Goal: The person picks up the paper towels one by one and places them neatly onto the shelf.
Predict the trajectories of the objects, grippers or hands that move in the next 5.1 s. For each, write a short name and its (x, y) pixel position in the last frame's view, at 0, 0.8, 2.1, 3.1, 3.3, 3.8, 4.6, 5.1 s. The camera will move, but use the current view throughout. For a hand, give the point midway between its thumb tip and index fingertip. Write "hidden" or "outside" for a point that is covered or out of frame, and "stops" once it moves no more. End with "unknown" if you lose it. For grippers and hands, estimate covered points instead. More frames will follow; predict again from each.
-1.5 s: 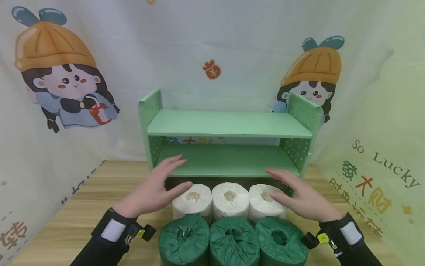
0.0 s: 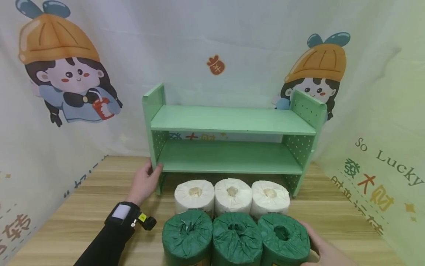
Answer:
green-wrapped paper roll: (283, 242) (283, 242) hidden (294, 217) (284, 205) (254, 177) (228, 161) (219, 155)

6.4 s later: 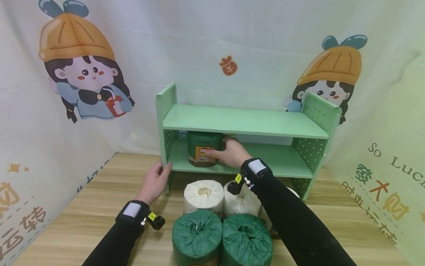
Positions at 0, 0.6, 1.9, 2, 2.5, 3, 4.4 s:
right hand: (207, 146) (205, 149) (233, 161) (236, 165) (249, 190) (251, 224) (247, 233)

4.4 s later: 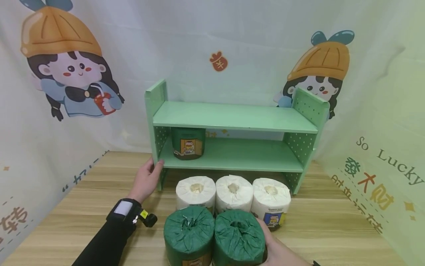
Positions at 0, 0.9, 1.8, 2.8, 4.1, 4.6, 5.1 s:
green-wrapped paper roll: (239, 239) (241, 241) (246, 239) (244, 171) (233, 148) (231, 146) (231, 146)
right hand: (238, 229) (237, 231) (241, 227) (240, 165) (233, 143) stops

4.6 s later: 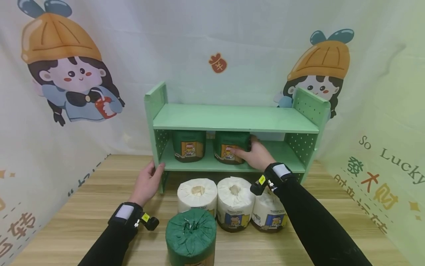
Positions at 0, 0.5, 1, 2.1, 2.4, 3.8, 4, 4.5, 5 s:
green-wrapped paper roll: (191, 239) (191, 239) (191, 239) (191, 239) (191, 239) (195, 242) (197, 243) (198, 244) (201, 244)
right hand: (231, 143) (232, 143) (237, 143) (227, 172) (212, 202) (200, 232) stops

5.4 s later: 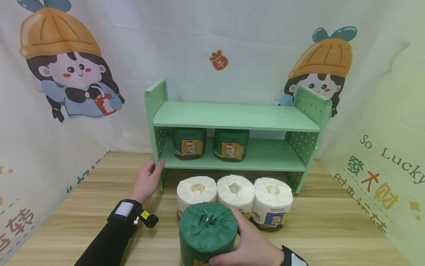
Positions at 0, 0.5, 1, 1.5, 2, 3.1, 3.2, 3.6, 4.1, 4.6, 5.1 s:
green-wrapped paper roll: (208, 237) (224, 216) (246, 184) (267, 163) (273, 155) (273, 148) stops
left hand: (162, 154) (162, 154) (162, 154) (162, 155) (162, 155) (162, 155) (162, 154) (161, 154) (170, 159) (189, 181) (184, 181)
right hand: (207, 222) (223, 200) (246, 172) (266, 154) (273, 147) (274, 141) (274, 141) (275, 141) (290, 142) (304, 152) (291, 160)

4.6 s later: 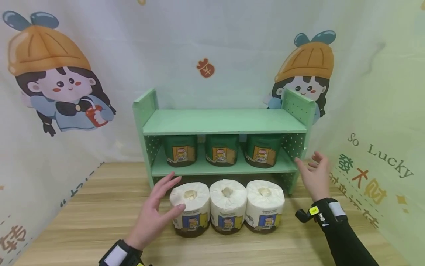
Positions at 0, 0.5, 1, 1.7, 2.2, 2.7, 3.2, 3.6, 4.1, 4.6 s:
white-wrapped paper roll: (191, 209) (191, 209) (190, 209) (190, 210) (188, 206) (180, 187) (172, 134) (172, 118) (175, 111) (175, 107)
left hand: (181, 187) (177, 188) (182, 199) (182, 199) (179, 196) (173, 178) (167, 129) (166, 111) (167, 108) (169, 105)
right hand: (295, 152) (283, 161) stops

